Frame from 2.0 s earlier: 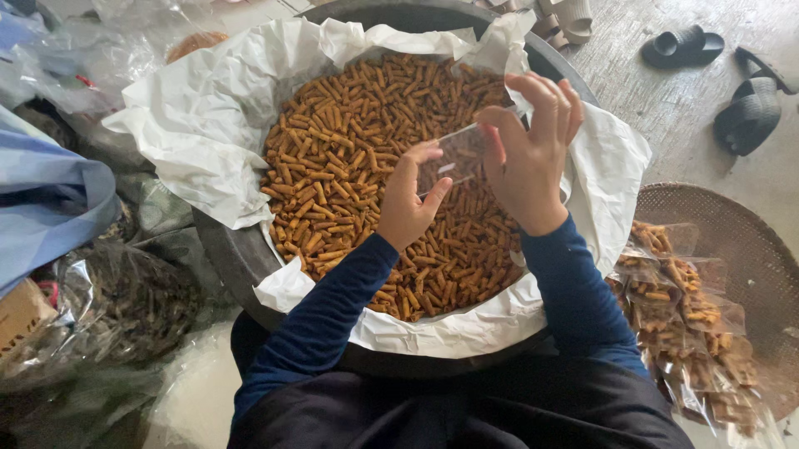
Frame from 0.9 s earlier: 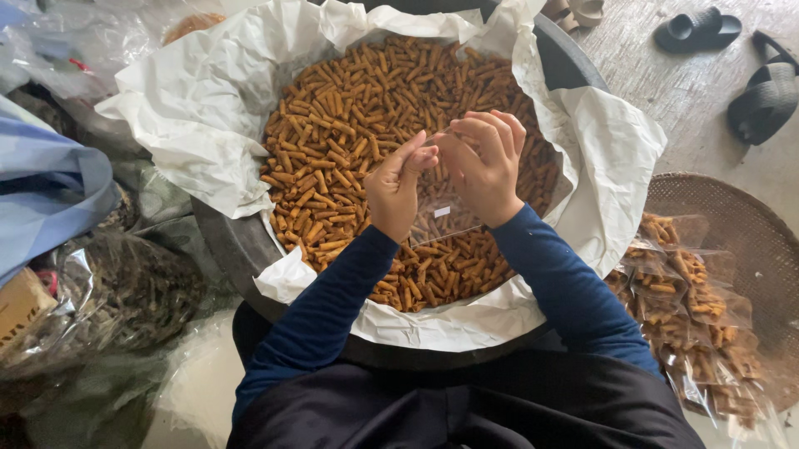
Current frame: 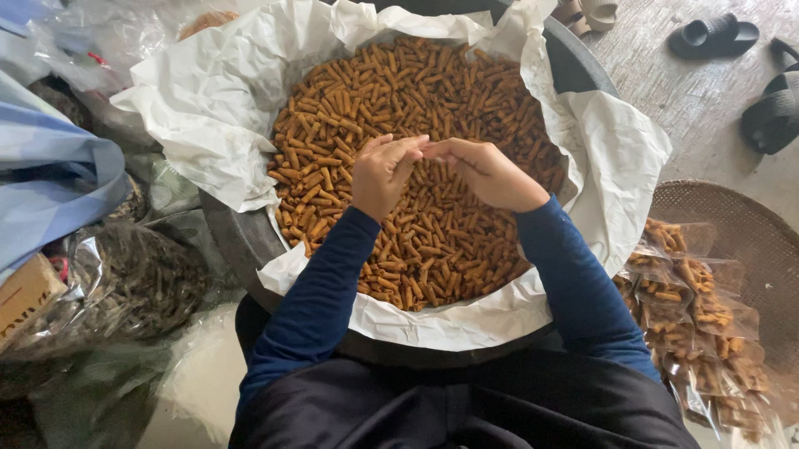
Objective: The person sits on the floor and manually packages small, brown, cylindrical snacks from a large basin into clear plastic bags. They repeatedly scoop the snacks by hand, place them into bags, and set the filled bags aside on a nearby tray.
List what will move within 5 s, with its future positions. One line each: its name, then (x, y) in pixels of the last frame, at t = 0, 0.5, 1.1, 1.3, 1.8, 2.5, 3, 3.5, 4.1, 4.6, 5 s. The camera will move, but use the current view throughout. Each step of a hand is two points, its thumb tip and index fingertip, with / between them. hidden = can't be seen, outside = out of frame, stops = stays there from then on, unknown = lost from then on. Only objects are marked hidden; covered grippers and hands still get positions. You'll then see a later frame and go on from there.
clear plastic bag: (427, 172) (385, 176) (448, 163) (422, 177) (341, 125) (367, 136) (365, 123) (384, 136) (410, 140) stops
handful of brown snack sticks: hidden hidden hidden hidden hidden hidden (366, 229) (474, 103) (469, 93) (460, 98) hidden
left hand: (421, 153)/(424, 139) (459, 189)/(463, 170) (432, 164)/(448, 153) (391, 130)/(396, 119) (245, 122)/(270, 109) (286, 122)/(315, 119) (289, 132)/(316, 140) (311, 139)/(336, 149) (340, 144)/(367, 160) (340, 148)/(374, 154) (333, 147)/(378, 142)
right hand: (459, 168)/(430, 155) (435, 188)/(412, 174) (436, 145)/(426, 124) (414, 181)/(406, 143) (381, 282)/(353, 244) (366, 285)/(341, 263) (372, 255)/(348, 245) (477, 91)/(473, 79) (461, 87)/(475, 65) (453, 82)/(467, 59) (473, 67)/(473, 61)

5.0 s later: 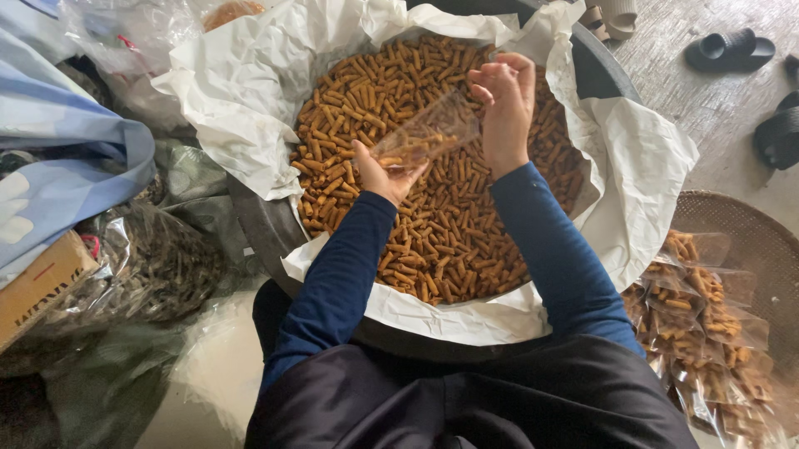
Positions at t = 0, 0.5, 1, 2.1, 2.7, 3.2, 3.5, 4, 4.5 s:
clear plastic bag: (422, 135) (383, 107) (394, 108) (406, 122) (424, 134) (410, 126) (404, 127) (394, 125) (360, 133)
handful of brown snack sticks: hidden hidden hidden (493, 83) (480, 79) (456, 89) hidden hidden hidden
left hand: (352, 141)/(395, 138) (315, 133)/(357, 116) (325, 135)/(368, 125) (338, 141)/(358, 146) (348, 149)/(380, 156) (336, 154)/(381, 133) (334, 146)/(378, 124) (339, 119)/(359, 104) (298, 135)/(320, 120)
right hand: (500, 68)/(500, 62) (366, 247)/(374, 197) (367, 275)/(368, 240) (494, 91)/(504, 66) (474, 91)/(484, 78) (463, 82)/(456, 99) (454, 116)/(448, 110) (414, 151)/(405, 132) (416, 147)/(418, 128)

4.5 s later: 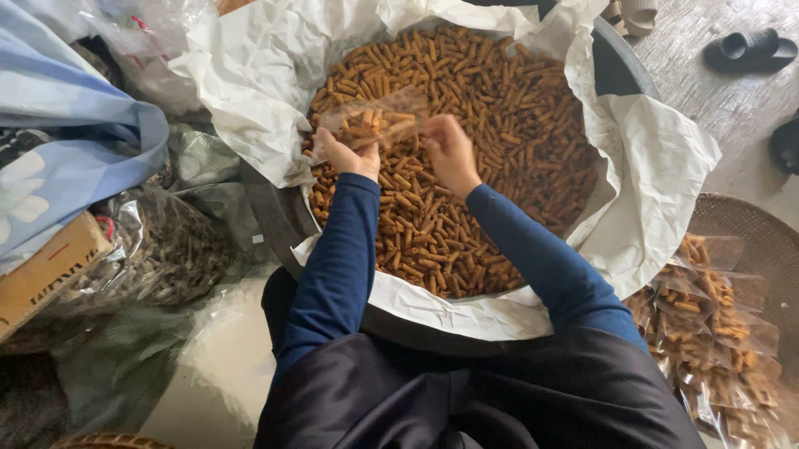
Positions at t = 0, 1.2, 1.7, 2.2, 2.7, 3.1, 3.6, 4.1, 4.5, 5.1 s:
clear plastic bag: (372, 123) (435, 134) (670, 174) (768, 363) (773, 370) stops
stack of empty clear plastic bags: hidden hidden hidden hidden hidden (243, 327) (174, 284) (399, 338) (415, 374) (415, 374)
left hand: (310, 124)/(331, 109) (398, 129)/(412, 125) (541, 188)/(531, 168) (145, 282)/(135, 277) (261, 330)/(215, 333) (269, 330)/(216, 345) (152, 294)/(114, 298) (382, 322)/(364, 309) (374, 288)/(372, 265) (386, 311)/(384, 280)
right hand: (428, 139)/(431, 120) (453, 143)/(451, 119) (640, 218)/(646, 181) (759, 350)/(775, 335) outside (726, 300)/(737, 292) (722, 261)/(739, 257) (448, 228)/(448, 207) (386, 178)/(389, 186) (387, 174)/(391, 184)

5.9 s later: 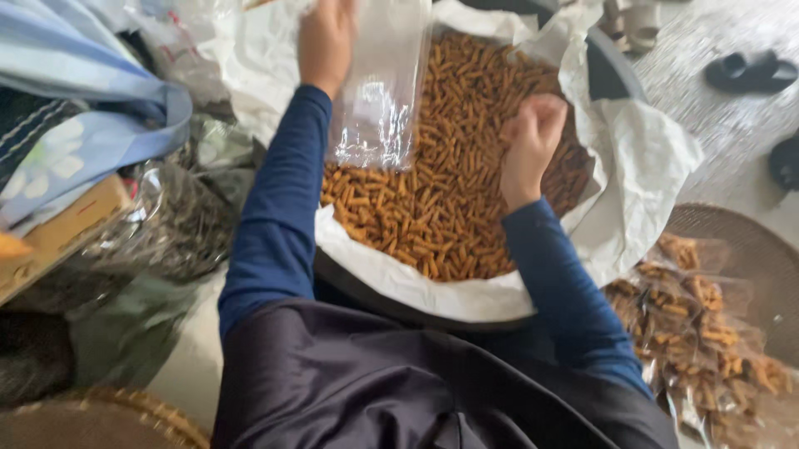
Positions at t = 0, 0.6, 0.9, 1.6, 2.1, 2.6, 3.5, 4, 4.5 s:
stack of empty clear plastic bags: (378, 87) (357, 130) (356, 131) (378, 142) stops
clear plastic bag: hidden hidden hidden (385, 77) (490, 156) (485, 157) (453, 175) (422, 145) (427, 141)
left hand: outside/(349, 0) (384, 137)/(330, 84) (387, 136)/(342, 92) (372, 82)/(380, 67) (477, 150)/(488, 125) (474, 146)/(480, 127) (467, 165)/(474, 139) (413, 120)/(412, 108) (418, 117)/(416, 107)
right hand: (527, 108)/(533, 106) (507, 137)/(512, 134) (500, 138)/(506, 134) (490, 130)/(496, 118) (498, 131)/(504, 122) (484, 143)/(488, 129) (457, 172)/(451, 169) (433, 182)/(434, 142) (445, 184)/(433, 145)

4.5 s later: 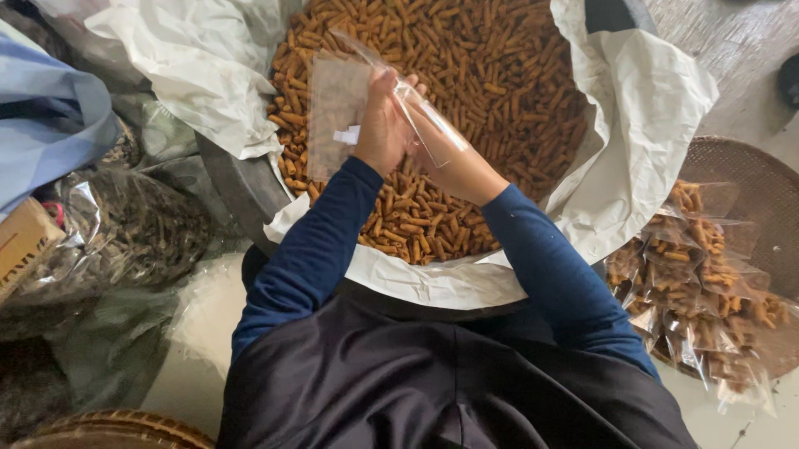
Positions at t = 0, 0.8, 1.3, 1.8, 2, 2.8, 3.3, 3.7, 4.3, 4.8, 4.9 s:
clear plastic bag: (402, 102) (363, 85) (415, 86) (413, 81) (412, 83) (434, 110) (433, 110) (404, 70) (410, 71) (403, 73) (407, 77)
handful of brown snack sticks: hidden hidden hidden (434, 179) (473, 109) (508, 75) hidden hidden hidden hidden hidden
handful of brown snack sticks: hidden hidden hidden hidden hidden hidden hidden hidden hidden (461, 124) (477, 93)
left hand: (389, 75)/(386, 59) (292, 58)/(285, 42) (340, 70)/(369, 81) (331, 78)/(357, 96) (330, 82)/(354, 103) (359, 101)/(390, 123) (358, 102)/(395, 116) (323, 88)/(385, 80) (329, 92)/(378, 85) (323, 93)/(367, 90) (328, 93)/(368, 92)
right hand: (428, 150)/(409, 109) (420, 170)/(420, 144) (421, 239)/(387, 208) (434, 196)/(422, 180) (463, 116)/(464, 100) (504, 54)/(515, 35) (525, 42)/(520, 31) (422, 176)/(440, 132) (434, 224)/(424, 180) (452, 116)/(451, 108) (477, 80)/(478, 70)

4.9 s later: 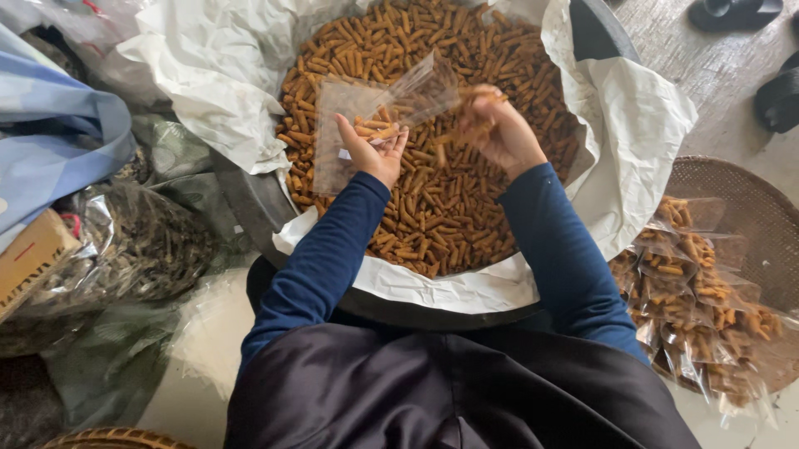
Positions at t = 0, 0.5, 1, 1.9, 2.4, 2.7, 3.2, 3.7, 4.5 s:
clear plastic bag: (407, 101) (431, 128) (429, 121) (396, 128) (404, 128) (398, 118) (408, 121) (408, 132) (397, 115)
handful of brown snack sticks: (474, 115) (500, 98) hidden hidden hidden hidden hidden hidden hidden
left hand: (333, 115)/(370, 115) (360, 127)/(389, 136) (352, 126)/(386, 132) (337, 103)/(368, 103) (351, 114)/(365, 121) (343, 116)/(362, 117) (350, 120)/(371, 122) (367, 116)/(381, 111) (335, 106)/(357, 107)
right hand: (475, 103)/(475, 94) (519, 77)/(510, 65) (535, 68)/(492, 76) (419, 236)/(399, 193) (415, 218)/(403, 195) (438, 182)/(443, 180) (447, 104)/(453, 104) (430, 155)/(415, 127) (414, 208)/(424, 172)

